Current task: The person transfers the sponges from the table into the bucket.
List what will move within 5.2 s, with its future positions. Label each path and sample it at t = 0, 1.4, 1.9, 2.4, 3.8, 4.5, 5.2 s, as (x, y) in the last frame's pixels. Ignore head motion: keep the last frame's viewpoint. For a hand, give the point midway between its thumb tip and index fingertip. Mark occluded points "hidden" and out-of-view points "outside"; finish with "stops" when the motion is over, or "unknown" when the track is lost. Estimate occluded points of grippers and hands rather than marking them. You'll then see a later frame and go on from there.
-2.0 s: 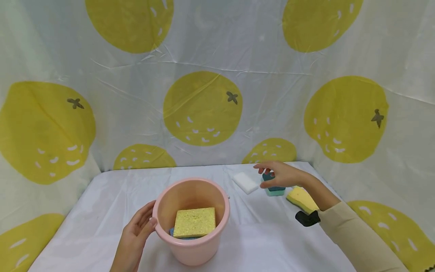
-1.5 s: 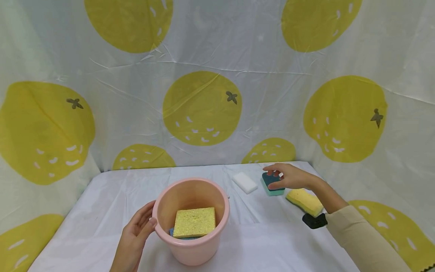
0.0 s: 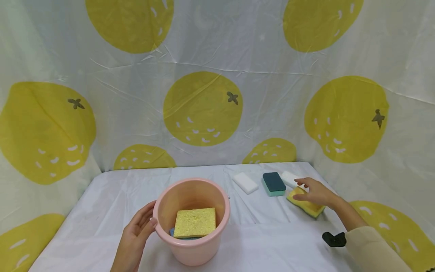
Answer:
yellow wavy-edged sponge: (305, 203) (302, 201) (302, 194) (298, 189) (275, 178) (259, 173) (235, 175)
right hand: (299, 191) (301, 195) (301, 190) (296, 184) (272, 174) (255, 170) (228, 174)

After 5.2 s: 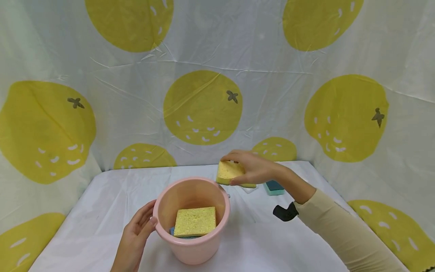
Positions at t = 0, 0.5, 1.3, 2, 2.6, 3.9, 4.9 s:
yellow wavy-edged sponge: (235, 174) (217, 181) (199, 191) (193, 216) stops
right hand: (228, 173) (210, 180) (191, 191) (193, 193) (207, 184) (238, 170) (263, 166)

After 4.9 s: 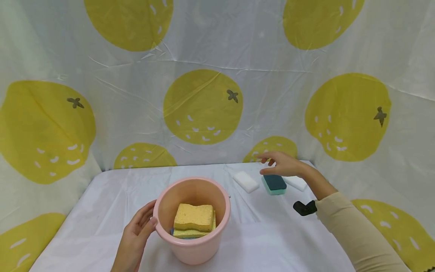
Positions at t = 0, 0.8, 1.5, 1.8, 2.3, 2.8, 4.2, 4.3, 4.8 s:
thick white sponge: (296, 181) (296, 181) (296, 181) (296, 181) (293, 178) (294, 178) (290, 168) (288, 167) (271, 161)
right hand: (264, 166) (282, 164) (296, 170) (300, 174) (302, 180) (303, 179) (297, 170) (295, 169) (279, 162)

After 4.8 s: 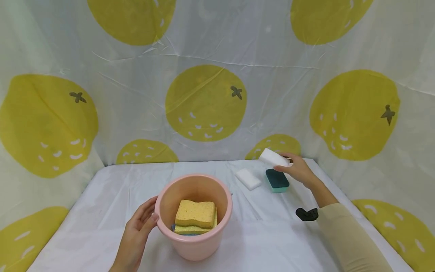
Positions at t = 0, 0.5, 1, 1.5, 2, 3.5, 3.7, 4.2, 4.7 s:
thick white sponge: (275, 159) (260, 156) (246, 156) (229, 160) (213, 171) (193, 209) stops
right hand: (282, 161) (267, 157) (252, 158) (235, 163) (220, 174) (203, 186) (208, 184) (220, 177) (234, 172)

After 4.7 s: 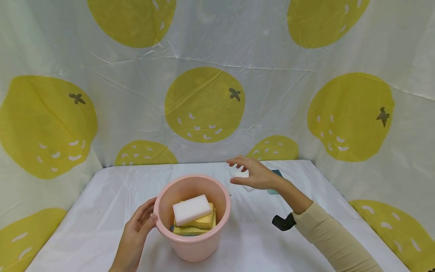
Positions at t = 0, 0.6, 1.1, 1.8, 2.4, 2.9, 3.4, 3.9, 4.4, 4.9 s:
green scouring sponge: (275, 180) (275, 180) (275, 180) (275, 180) (273, 181) (273, 180) (274, 178) (274, 175) (271, 171) (265, 169)
right hand: (232, 172) (246, 170) (258, 168) (273, 173) (279, 180) (281, 180) (281, 177) (280, 174) (278, 172) (271, 169)

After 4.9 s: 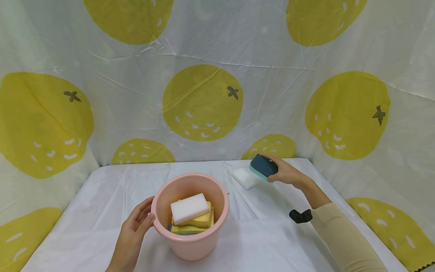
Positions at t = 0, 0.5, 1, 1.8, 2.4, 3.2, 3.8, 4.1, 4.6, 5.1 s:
green scouring sponge: (264, 168) (257, 165) (249, 168) (230, 171) (208, 184) (192, 207) (189, 228) stops
right hand: (269, 168) (262, 166) (253, 168) (233, 172) (212, 185) (193, 206) (199, 200) (207, 195) (223, 182) (233, 175)

